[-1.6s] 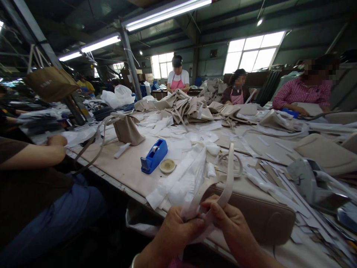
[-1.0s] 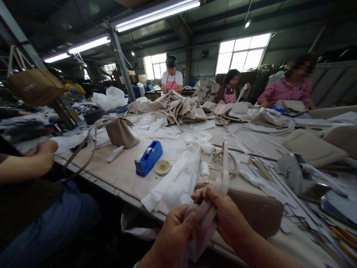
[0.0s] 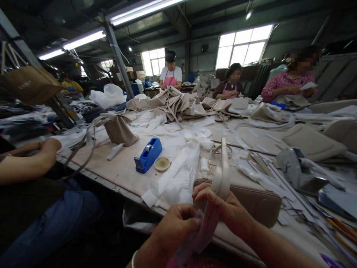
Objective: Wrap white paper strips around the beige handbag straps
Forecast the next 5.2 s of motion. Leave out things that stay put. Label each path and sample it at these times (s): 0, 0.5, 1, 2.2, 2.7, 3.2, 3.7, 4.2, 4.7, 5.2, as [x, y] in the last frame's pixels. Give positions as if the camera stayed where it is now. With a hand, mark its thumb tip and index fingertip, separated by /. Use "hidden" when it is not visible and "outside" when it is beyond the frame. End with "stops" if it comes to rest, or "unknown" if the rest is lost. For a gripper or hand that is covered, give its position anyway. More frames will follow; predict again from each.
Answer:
beige handbag with long straps: [244, 199] [246, 203] [261, 205] [242, 208] [242, 205] [237, 202] [234, 205] [236, 205] [241, 211] [239, 188]
long white paper strip: [198, 234] [190, 229] [207, 211] [204, 194] [208, 191] [207, 190] [204, 194] [202, 204] [204, 195] [201, 174]
left hand: [205, 223]/[201, 225] [204, 209]/[200, 213] [201, 207]/[191, 211] [219, 168]/[214, 169] [221, 168]/[219, 167] [223, 163]/[224, 160] [219, 161]/[219, 161] [220, 156]/[215, 159] [223, 162]/[220, 170] [219, 150]/[213, 156]
right hand: [206, 191]/[199, 203] [205, 203]/[191, 189] [214, 172]/[198, 182] [225, 144]/[214, 149] [222, 147]/[215, 152] [221, 146]/[216, 153] [218, 154]/[217, 159] [212, 155]/[212, 156] [212, 145]/[208, 153] [219, 155]/[214, 144]

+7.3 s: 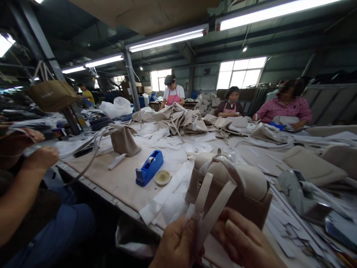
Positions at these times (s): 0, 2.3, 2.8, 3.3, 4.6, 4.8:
beige handbag with long straps: [230, 192] hidden [232, 194] [231, 193] [223, 188] [223, 188]
long white paper strip: [192, 227] hidden [203, 226] [204, 225] [200, 217] [199, 217]

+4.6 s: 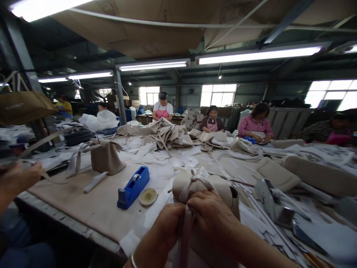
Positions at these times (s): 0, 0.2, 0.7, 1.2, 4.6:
beige handbag with long straps: [206, 201] [206, 201] [208, 201] [207, 201] [238, 161]
long white paper strip: [186, 234] [185, 234] [188, 232] [192, 233] [271, 143]
left hand: [193, 212]/[193, 215] [191, 208]/[192, 212] [195, 207]/[197, 209] [202, 206]/[202, 208] [247, 136]/[247, 134]
right hand: [193, 209]/[191, 216] [195, 209]/[187, 212] [211, 206]/[201, 200] [206, 212]/[191, 201] [246, 145]/[241, 147]

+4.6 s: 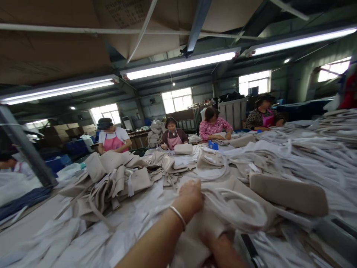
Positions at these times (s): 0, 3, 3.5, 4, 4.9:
beige handbag with long straps: [204, 227] [223, 166] stops

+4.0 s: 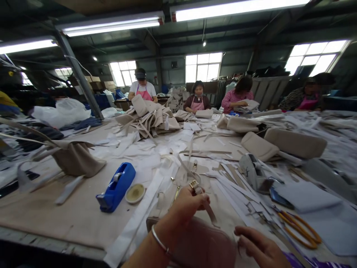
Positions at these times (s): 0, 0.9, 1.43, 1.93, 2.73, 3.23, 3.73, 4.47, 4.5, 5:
beige handbag with gold zipper and buckle: [192, 234] [190, 221] [180, 212] [178, 211] [173, 209] [190, 235] [200, 238] [197, 240] [197, 240] [195, 236]
small white paper piece: hidden hidden hidden [147, 173] [192, 176] [216, 196] [233, 196] [225, 204] [225, 204] [226, 197]
left hand: [211, 196]/[207, 193] [227, 199]/[229, 206] [212, 191]/[217, 200] unknown
right hand: [239, 233]/[233, 227] [221, 210]/[216, 219] [194, 177]/[193, 175] [144, 184]/[141, 181] [197, 167]/[193, 165] [213, 202]/[203, 199] [230, 200]/[221, 202] [223, 218]/[215, 205] [226, 220]/[216, 207] [227, 199]/[225, 202]

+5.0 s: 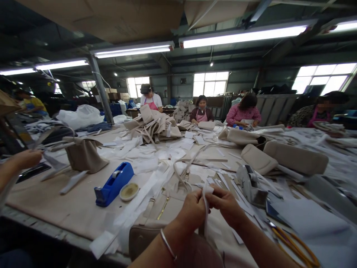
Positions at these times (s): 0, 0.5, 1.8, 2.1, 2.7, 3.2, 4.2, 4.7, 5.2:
beige handbag with gold zipper and buckle: [173, 227] [172, 226] [174, 226] [173, 225] [188, 204] [190, 198] [178, 218] [177, 217] [174, 216]
small white paper piece: [207, 195] [209, 195] [214, 198] [216, 194] [221, 197] [220, 196] [226, 209] [228, 206] [219, 199]
left hand: [212, 195]/[216, 200] [215, 196]/[215, 206] [216, 205]/[219, 210] [219, 196]/[219, 211] [222, 202]/[219, 214] [220, 201]/[218, 213] [218, 213]/[223, 210] [221, 211]/[222, 210] [219, 200]/[220, 212]
right hand: [206, 196]/[206, 200] [211, 190]/[212, 197] [217, 190]/[214, 195] [219, 190]/[215, 196] [240, 180]/[238, 184] unknown

